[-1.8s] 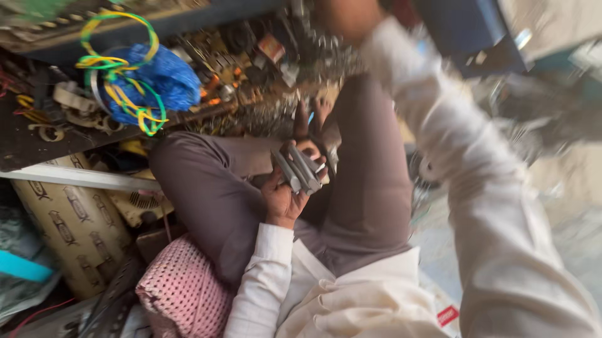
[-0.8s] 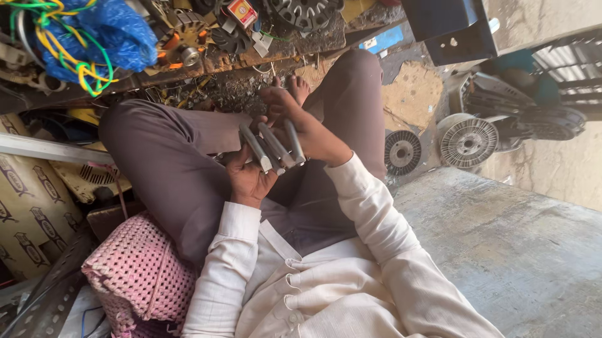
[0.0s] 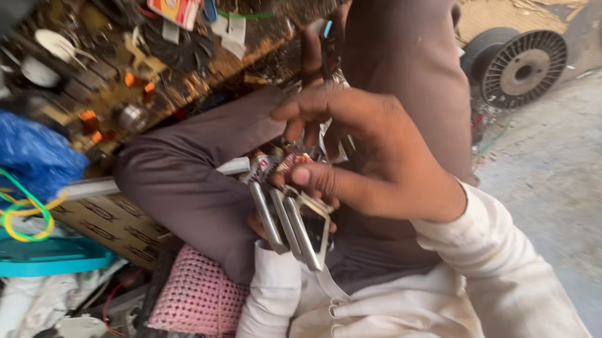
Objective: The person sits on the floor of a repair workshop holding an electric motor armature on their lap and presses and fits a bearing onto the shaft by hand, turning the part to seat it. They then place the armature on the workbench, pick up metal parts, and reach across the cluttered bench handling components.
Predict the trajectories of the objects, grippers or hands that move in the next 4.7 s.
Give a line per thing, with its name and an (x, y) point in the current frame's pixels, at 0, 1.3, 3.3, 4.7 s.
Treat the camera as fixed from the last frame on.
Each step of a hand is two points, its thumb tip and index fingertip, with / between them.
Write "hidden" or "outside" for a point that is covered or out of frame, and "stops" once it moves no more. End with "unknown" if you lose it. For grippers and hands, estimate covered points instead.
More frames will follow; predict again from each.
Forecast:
stack of metal winding frames: (280, 221) (304, 161) (315, 153) (324, 139)
left hand: (256, 199)/(288, 158) (275, 163)/(291, 127) (284, 161)/(297, 117) (292, 147)/(304, 107)
right hand: (296, 180)/(281, 120) outside outside outside

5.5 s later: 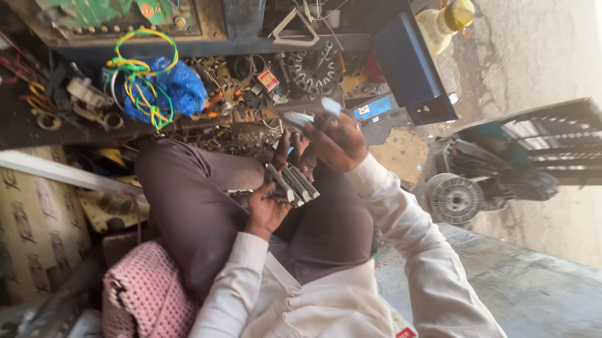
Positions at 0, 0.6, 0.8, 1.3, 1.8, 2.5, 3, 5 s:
stack of metal winding frames: (292, 184) (285, 180) (279, 184) (271, 194) (271, 192) (274, 204) (267, 221) (293, 192)
grey metal winding frame: (310, 115) (315, 135) (307, 141) (289, 108) (276, 88) (286, 87) stops
left hand: (271, 184)/(289, 166) (261, 181)/(277, 160) (255, 184)/(271, 163) (251, 195)/(264, 172) (250, 192)/(263, 178) (253, 201)/(269, 182) (248, 215)/(265, 196) (273, 194)/(285, 171)
right hand: (311, 127)/(312, 125) (311, 150)/(312, 143) (307, 157)/(306, 149) (291, 135)/(284, 118) (283, 131)/(274, 119) (316, 121)/(320, 111) (311, 112)/(315, 88) outside

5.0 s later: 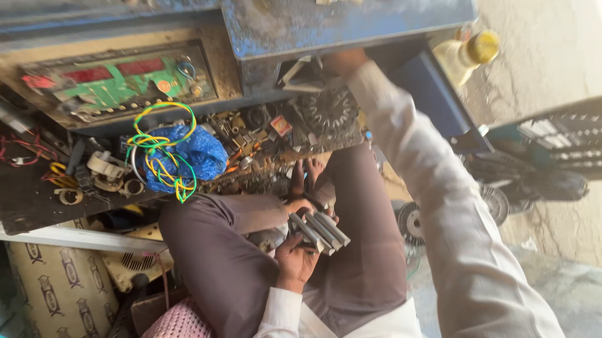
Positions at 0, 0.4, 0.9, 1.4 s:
steel winding frame: hidden (318, 60) (335, 83) hidden
right hand: (312, 34)/(307, 20) (332, 75)/(328, 63) (355, 113)/(352, 102) unknown

